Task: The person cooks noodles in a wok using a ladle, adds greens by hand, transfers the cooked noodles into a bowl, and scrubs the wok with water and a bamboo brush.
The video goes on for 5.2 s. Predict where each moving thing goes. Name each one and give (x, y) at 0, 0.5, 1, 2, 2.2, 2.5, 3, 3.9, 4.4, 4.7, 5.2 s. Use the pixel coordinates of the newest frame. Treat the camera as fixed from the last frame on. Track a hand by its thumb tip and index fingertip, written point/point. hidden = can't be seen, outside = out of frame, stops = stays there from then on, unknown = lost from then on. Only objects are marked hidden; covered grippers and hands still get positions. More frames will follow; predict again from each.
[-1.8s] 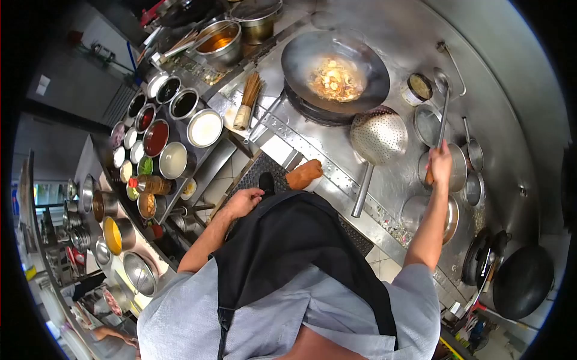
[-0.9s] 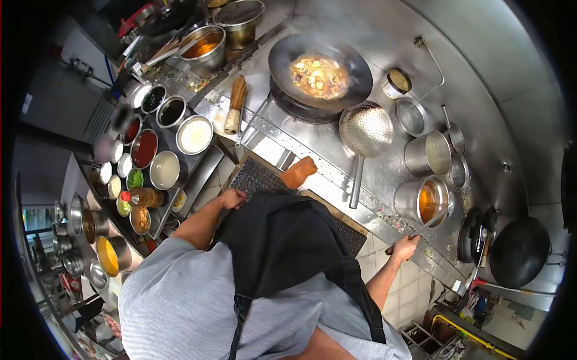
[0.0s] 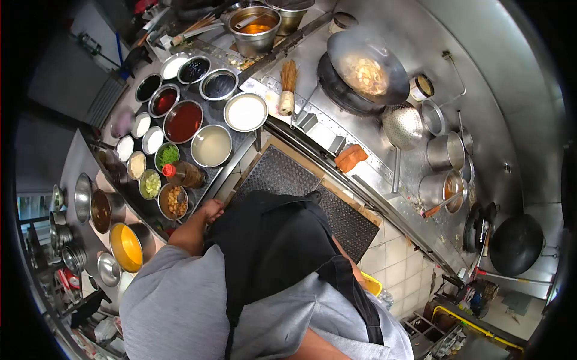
long steel ladle with wooden handle: (448, 200) (448, 200) (448, 200) (413, 99) (377, 68) (351, 65) (352, 63) (354, 67) (351, 68) (354, 63) (358, 60)
black wok: (367, 68) (367, 68) (367, 68) (367, 68) (367, 68) (368, 69) (366, 70) (363, 87) (364, 88) (367, 75) (366, 72)
stir-fried noodles: (366, 76) (366, 76) (366, 76) (366, 76) (366, 76) (366, 76) (366, 74) (372, 68) (375, 65) (369, 79) (368, 75)
left hand: (222, 207)/(223, 209) (224, 201)/(226, 203) (236, 193)/(237, 193) (405, 133)/(409, 132) (356, 104)/(355, 95) (302, 83)/(311, 70) (317, 77)/(329, 67) (297, 83)/(315, 68) (304, 90)/(320, 73) (304, 76)/(317, 64) (338, 72)/(341, 62)
right hand: (307, 213)/(306, 214) (329, 252)/(328, 253) (405, 226)/(396, 221) (395, 139)/(388, 140) (373, 127)/(370, 128) (365, 95)/(371, 91) (357, 92)/(357, 97) (352, 124)/(355, 127) (351, 128)/(354, 131) (361, 96)/(362, 100) (357, 94)/(358, 98)

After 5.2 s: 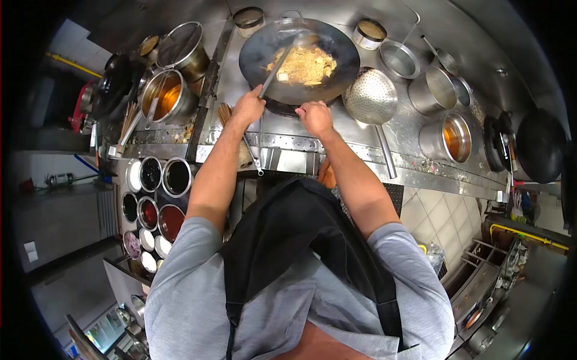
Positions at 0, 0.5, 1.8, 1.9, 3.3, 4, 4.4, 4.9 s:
long steel ladle with wooden handle: (275, 71) (250, 111) (257, 111) (247, 113) (249, 122) (254, 128) (264, 113) (281, 109)
black wok: (299, 62) (300, 71) (303, 69) (302, 66) (309, 88) (302, 73) (300, 64) (299, 62)
stir-fried noodles: (303, 65) (295, 72) (300, 75) (301, 68) (304, 58) (305, 79) (298, 62) (293, 61)
left hand: (263, 101)/(260, 85) (208, 152)/(216, 128) (223, 158)/(225, 134) (212, 162)/(215, 137) (215, 175)/(217, 148) (216, 182)/(218, 156) (240, 158)/(239, 136) (261, 150)/(258, 131)
right hand: (297, 111)/(301, 112) (296, 114)/(302, 116) (299, 117)/(304, 119) (299, 112)/(304, 114) (309, 158)/(313, 159) (304, 122)/(308, 123) (297, 111)/(301, 111) (297, 111)/(301, 111)

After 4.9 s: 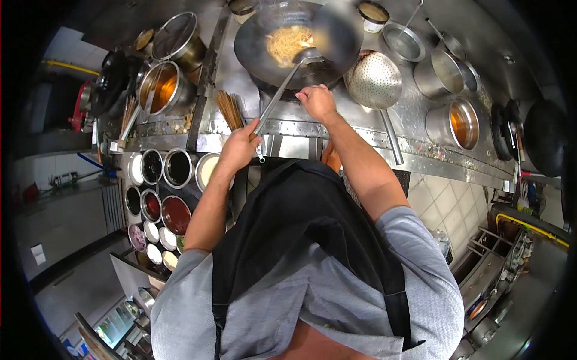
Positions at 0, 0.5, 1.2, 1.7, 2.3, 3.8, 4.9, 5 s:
long steel ladle with wooden handle: (279, 94) (267, 76) (376, 25) (288, 50) (242, 102) (252, 94) (275, 83) (275, 83)
stir-fried noodles: (290, 44) (307, 46) (307, 46) (307, 46) (292, 52) stops
left hand: (259, 138)/(256, 118) (247, 136)/(242, 114) (371, 52)/(367, 38) (275, 85)/(270, 69) (209, 152)/(211, 128) (225, 139)/(222, 118) (300, 130)/(304, 123) (309, 154)/(315, 148)
right hand: (297, 96)/(300, 96) (351, 165)/(354, 150) (392, 185)/(398, 172) (327, 117)/(329, 102) (296, 99)/(301, 100) (295, 97)/(300, 98) (366, 177)/(363, 177) (368, 172)/(366, 172)

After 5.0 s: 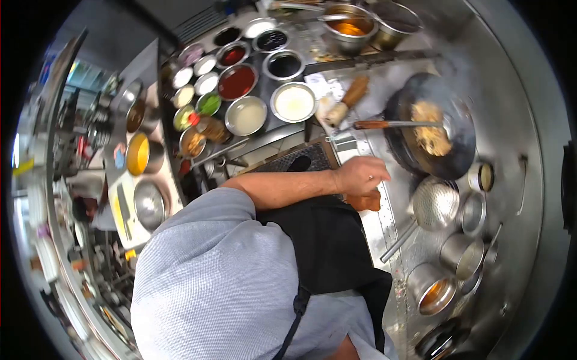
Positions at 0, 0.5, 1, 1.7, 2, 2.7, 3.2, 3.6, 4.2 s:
handful of chopped greens: (209, 104) (209, 104) (209, 104) (206, 106) (203, 105) (178, 98) (165, 100) (294, 96) (467, 125)
left hand: (378, 178)/(386, 180) (224, 119)/(230, 114) (198, 106)/(202, 103) (207, 105)/(210, 104) (205, 107)/(211, 103) (196, 97)/(197, 92) (181, 96)/(183, 96) (275, 89)/(280, 82) (455, 119)/(454, 116)
right hand: (368, 237)/(366, 235) (341, 221)/(340, 222) (305, 223)/(305, 227) (304, 233)/(303, 237) (303, 232)/(302, 236) (312, 216)/(312, 221) (343, 219)/(343, 225) (346, 249)/(344, 254) (314, 243)/(314, 244)

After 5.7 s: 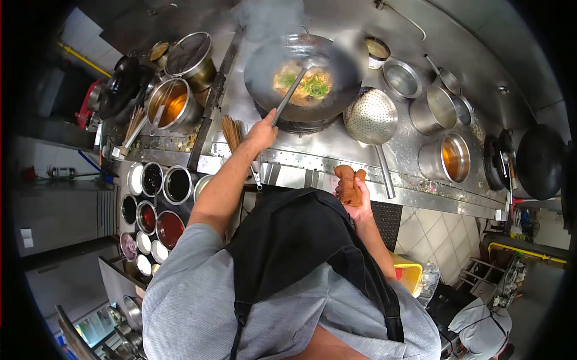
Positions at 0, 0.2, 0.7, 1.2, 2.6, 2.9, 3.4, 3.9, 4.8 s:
long steel ladle with wooden handle: (289, 94) (275, 105) (256, 118) (253, 130) (246, 139) (263, 130) (266, 138) (269, 137) (265, 111)
black wok: (302, 77) (302, 77) (302, 77) (302, 77) (304, 85) (305, 90) (306, 95) (307, 95) (305, 80)
orange cloth: (349, 184) (355, 185) (336, 190) (333, 189) (310, 136) (307, 150) (309, 165) (310, 161) (312, 132)
left hand: (275, 128)/(273, 109) (246, 132)/(256, 113) (231, 168)/(230, 148) (236, 170)/(233, 152) (221, 182)/(222, 159) (243, 168)/(243, 147) (242, 181)/(244, 158) (245, 183)/(246, 159) (267, 140)/(263, 125)
right hand: (358, 178)/(343, 175) (367, 179)/(348, 175) (343, 183)/(329, 183) (338, 182)/(324, 182) (311, 125)/(308, 124) (309, 143)/(301, 141) (311, 157)/(302, 152) (313, 152)/(303, 151) (315, 121)/(307, 123)

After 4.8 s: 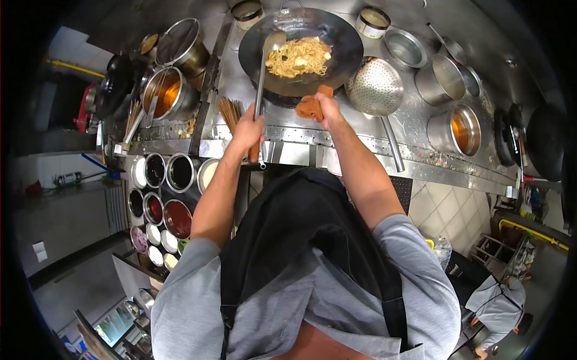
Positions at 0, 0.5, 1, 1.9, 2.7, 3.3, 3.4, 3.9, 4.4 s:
long steel ladle with wooden handle: (261, 88) (264, 108) (257, 124) (266, 118) (270, 72) (232, 116) (234, 121) (242, 129) (245, 121)
black wok: (301, 53) (303, 64) (304, 63) (299, 55) (299, 53) (295, 61) (296, 62) (300, 70) (303, 72)
orange cloth: (312, 105) (313, 122) (310, 117) (311, 106) (311, 106) (308, 111) (305, 112) (315, 130) (319, 134)
stir-fried noodles: (298, 57) (302, 61) (298, 63) (295, 57) (296, 58) (282, 64) (282, 63) (295, 63) (296, 53)
left hand: (264, 118)/(259, 103) (247, 151)/(245, 128) (235, 165)/(235, 140) (248, 162)/(247, 137) (268, 96)/(263, 80) (199, 163)/(205, 141) (203, 163)/(208, 139) (214, 180)/(214, 156) (221, 172)/(220, 148)
right hand: (315, 94)/(306, 97) (315, 113)/(308, 114) (313, 107)/(306, 108) (314, 95)/(309, 97) (313, 96)/(304, 99) (310, 100)/(306, 99) (306, 100)/(303, 101) (318, 118)/(308, 118) (322, 124)/(312, 123)

